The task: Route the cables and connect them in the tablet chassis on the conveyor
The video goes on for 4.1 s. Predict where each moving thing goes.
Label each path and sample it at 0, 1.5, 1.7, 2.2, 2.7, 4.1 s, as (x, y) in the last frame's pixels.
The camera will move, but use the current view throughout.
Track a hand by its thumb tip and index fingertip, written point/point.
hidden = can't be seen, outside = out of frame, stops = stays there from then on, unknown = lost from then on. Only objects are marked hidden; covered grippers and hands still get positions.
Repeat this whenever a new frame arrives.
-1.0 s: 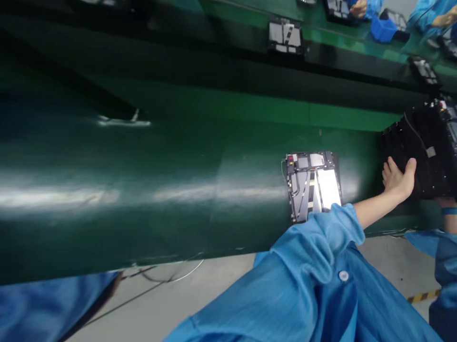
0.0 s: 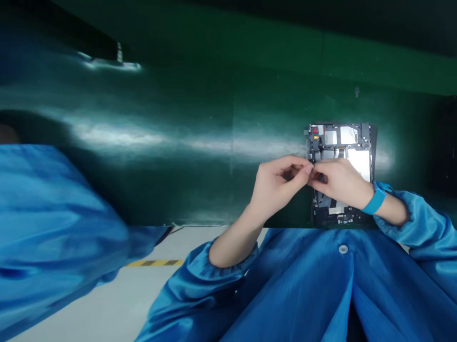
left hand: (309, 167)/(309, 168) (314, 181)/(302, 175) (312, 174)/(301, 169) (311, 158)/(298, 147) (317, 147)/(302, 146) (323, 176)/(319, 155)
right hand: (311, 180)/(313, 182) (314, 155)/(311, 166) (315, 150)/(311, 159) (321, 144)/(312, 141) (345, 127)/(338, 123) (337, 188)/(336, 172)

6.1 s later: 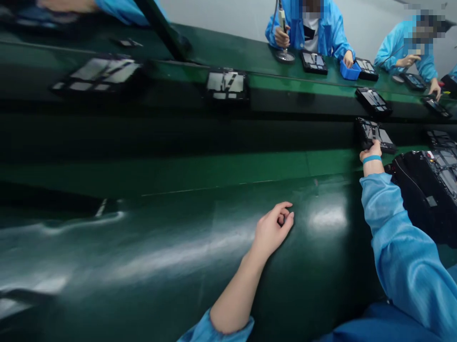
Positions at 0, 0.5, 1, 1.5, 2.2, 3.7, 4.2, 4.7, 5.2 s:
open tablet chassis on black tray: hidden (323, 222) (315, 247) (315, 253) stops
left hand: (290, 215)/(291, 208) (288, 224)/(287, 208) (299, 234)/(297, 232) (283, 252)/(283, 254) (289, 236)/(286, 233) (302, 237)/(300, 234) (315, 238)/(310, 236) (317, 237)/(314, 224) (324, 218)/(326, 220)

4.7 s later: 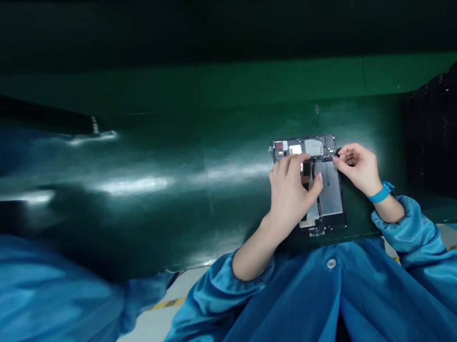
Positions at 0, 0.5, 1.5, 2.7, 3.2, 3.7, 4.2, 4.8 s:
left hand: (314, 174)/(311, 161) (325, 156)/(328, 159) (328, 152)/(329, 156) (329, 152)/(330, 156) (329, 152)/(330, 156) (298, 146)/(298, 138) (278, 177)/(279, 176) (290, 211)/(285, 196)
right hand: (334, 159)/(337, 156) (332, 158)/(344, 153) (327, 157)/(338, 148) (325, 159)/(339, 150) (326, 159)/(339, 149) (334, 155)/(339, 145) (289, 188)/(286, 183) (296, 191)/(298, 198)

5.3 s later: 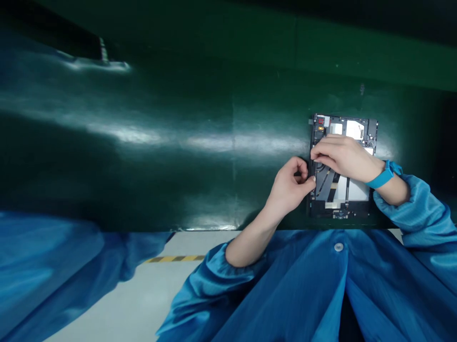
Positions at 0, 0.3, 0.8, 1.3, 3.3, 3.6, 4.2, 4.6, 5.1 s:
open tablet chassis on black tray: (343, 168) (343, 169) (344, 170) (344, 170) (30, 42) (30, 42) (30, 42) (30, 42) hidden
open tablet chassis on black tray: hidden hidden hidden hidden outside (436, 65) (342, 113) (341, 175) (340, 179)
left hand: (314, 181)/(304, 176) (315, 174)/(303, 171) (312, 168)/(303, 162) (312, 151)/(301, 141) (303, 132)/(305, 125) (303, 131)/(307, 126) (316, 94)/(317, 103) (321, 174)/(307, 145) (328, 181)/(311, 147)
right hand: (315, 157)/(312, 164) (314, 156)/(311, 162) (318, 140)/(314, 144) (324, 134)/(319, 129) outside unknown

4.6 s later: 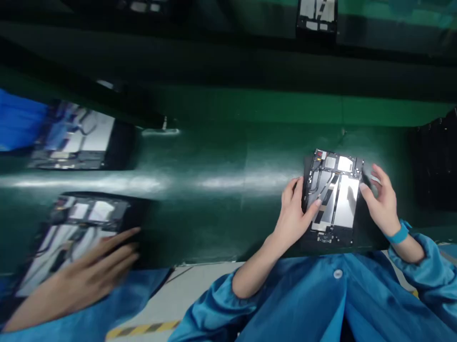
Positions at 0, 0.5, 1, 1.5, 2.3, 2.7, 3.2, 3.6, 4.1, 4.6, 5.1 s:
left hand: (317, 199)/(304, 175) (323, 205)/(307, 176) (308, 196)/(310, 199) (296, 189)/(297, 183) (309, 182)/(303, 178) (307, 172)/(307, 177) (310, 174)/(310, 174) (320, 191)/(323, 187) (342, 176)/(341, 177) (344, 174)/(343, 177) (349, 174)/(350, 176)
right hand: (359, 187)/(365, 169) (347, 174)/(351, 156) (322, 151)/(321, 155) (334, 182)/(330, 188) (334, 187)/(330, 194) (338, 188)/(335, 194) (347, 174)/(344, 179) (347, 181)/(343, 188) (355, 177)/(359, 177) (356, 178)/(361, 177) (353, 172)/(363, 172)

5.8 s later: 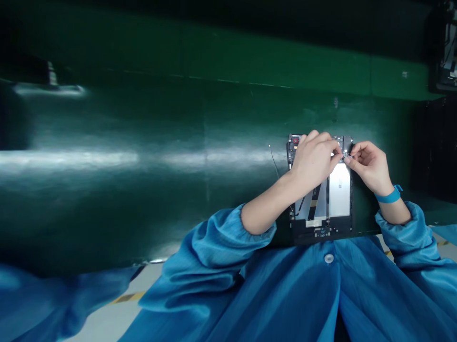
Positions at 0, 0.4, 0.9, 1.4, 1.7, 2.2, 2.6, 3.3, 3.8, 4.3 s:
left hand: (337, 152)/(336, 157) (323, 149)/(325, 144) (282, 204)/(289, 203) (294, 207)/(289, 179) (295, 208)/(291, 183) (296, 195)/(287, 180) (296, 191)/(287, 179) (295, 181)/(287, 170) (294, 182)/(286, 171) (292, 167)/(283, 154)
right hand: (342, 159)/(352, 154) (346, 158)/(353, 151) (293, 210)/(285, 206) (301, 197)/(302, 203) (299, 185)/(299, 193) (297, 178)/(292, 184) (296, 177)/(292, 184) (297, 165)/(291, 173) (296, 166)/(290, 175) (303, 153)/(295, 152)

